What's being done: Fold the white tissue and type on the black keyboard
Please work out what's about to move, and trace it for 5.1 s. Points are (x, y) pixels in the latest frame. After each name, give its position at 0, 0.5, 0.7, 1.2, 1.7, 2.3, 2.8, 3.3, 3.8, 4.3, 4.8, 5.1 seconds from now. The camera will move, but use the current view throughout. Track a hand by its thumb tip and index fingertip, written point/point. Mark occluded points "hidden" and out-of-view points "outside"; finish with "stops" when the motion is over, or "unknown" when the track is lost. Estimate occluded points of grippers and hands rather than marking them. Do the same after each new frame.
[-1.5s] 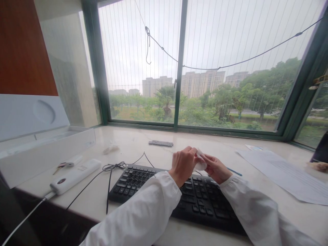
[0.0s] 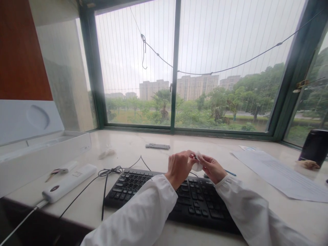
right hand: (198, 156)/(193, 156) (197, 158)/(194, 156) (196, 159)/(196, 154) (198, 157)/(197, 154) (198, 156)/(198, 155) (198, 158)/(199, 155) (196, 159)/(201, 158) (197, 160)/(199, 158) (197, 159)/(200, 159) (197, 157)/(198, 156) (197, 159)/(199, 158) (197, 159)/(201, 161)

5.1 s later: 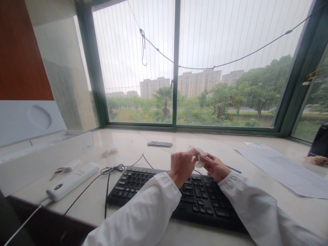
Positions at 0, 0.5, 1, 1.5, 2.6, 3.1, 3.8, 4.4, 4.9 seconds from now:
small black keycap: (197, 158) (197, 157) (197, 155) (199, 155) (200, 156) (199, 156) (163, 164) (133, 171) (133, 173)
left hand: (197, 158)/(198, 154) (197, 158)/(197, 154) (201, 158)/(198, 152) (201, 158)/(198, 154) (203, 159)/(201, 155) (202, 159)/(199, 155) (184, 145)/(181, 144) (135, 173)/(136, 171) (133, 175)/(135, 173)
right hand: (200, 156)/(204, 158) (199, 156)/(204, 157) (200, 156)/(208, 158) (201, 155)/(205, 156) (202, 154)/(206, 157) (201, 155)/(208, 155) (204, 151)/(209, 153) (202, 152)/(207, 154) (202, 153)/(206, 154)

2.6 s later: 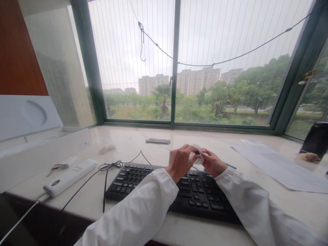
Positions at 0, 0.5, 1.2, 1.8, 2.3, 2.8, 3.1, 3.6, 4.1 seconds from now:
small black keycap: (197, 152) (196, 152) (160, 160) (131, 167) (131, 169) stops
left hand: (200, 155)/(198, 151) (199, 156)/(197, 152) (182, 141)/(179, 141) (133, 169)/(134, 167) (131, 171)/(133, 169) (130, 173)/(134, 160) (131, 171)/(133, 160) (133, 173)/(133, 168) (130, 171)/(134, 168)

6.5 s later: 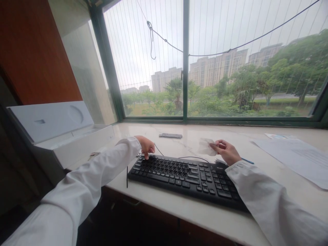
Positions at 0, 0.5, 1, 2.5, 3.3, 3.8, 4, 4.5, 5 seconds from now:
white tissue: (207, 147) (207, 147) (206, 147) (203, 148) (214, 140) (207, 145) (209, 147) (207, 149) (211, 149)
small black keycap: hidden hidden hidden hidden (210, 136) (206, 143) hidden hidden hidden
left hand: (147, 160)/(150, 149) (146, 159)/(150, 149) (147, 159)/(148, 148) (168, 128)/(165, 129) (211, 136)/(211, 135) (204, 142)/(205, 141) (210, 144)/(208, 142) (209, 145)/(203, 141) (211, 150)/(208, 144)
right hand: (210, 143)/(216, 146) (210, 144)/(216, 146) (209, 143)/(215, 146) (207, 144)/(213, 147) (220, 134)/(215, 134) (209, 141)/(204, 138) (209, 143)/(206, 138) (208, 146)/(202, 144) (210, 144)/(207, 144)

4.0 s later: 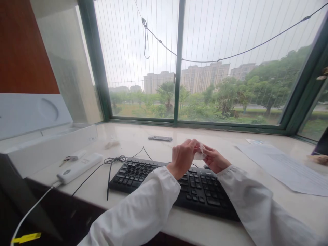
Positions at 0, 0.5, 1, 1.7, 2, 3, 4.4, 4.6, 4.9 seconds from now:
small black keycap: hidden hidden hidden (199, 151) (200, 151) (194, 145) (138, 165) stops
left hand: (200, 148)/(198, 146) (200, 149)/(193, 145) (201, 155)/(198, 149) (198, 151)/(198, 150) (200, 153)/(200, 150) (196, 148)/(197, 144) (139, 166)/(141, 165) (138, 165)/(141, 165) (136, 167)/(142, 158)
right hand: (199, 147)/(196, 143) (198, 151)/(192, 148) (200, 149)/(197, 149) (200, 149)/(199, 147) (199, 148)/(198, 147) (203, 144)/(201, 143) (198, 146)/(200, 146) stops

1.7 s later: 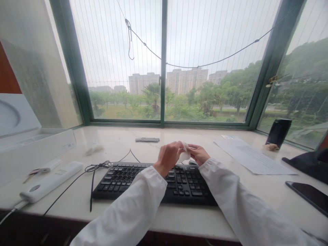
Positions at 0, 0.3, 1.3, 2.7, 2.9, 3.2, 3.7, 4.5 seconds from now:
small black keycap: (183, 149) (184, 149) (179, 144) (124, 169) stops
left hand: (183, 150)/(183, 149) (185, 150)/(184, 148) (181, 147)/(181, 143) (126, 170)/(128, 168) (125, 169)/(128, 168) (123, 172)/(129, 161) unknown

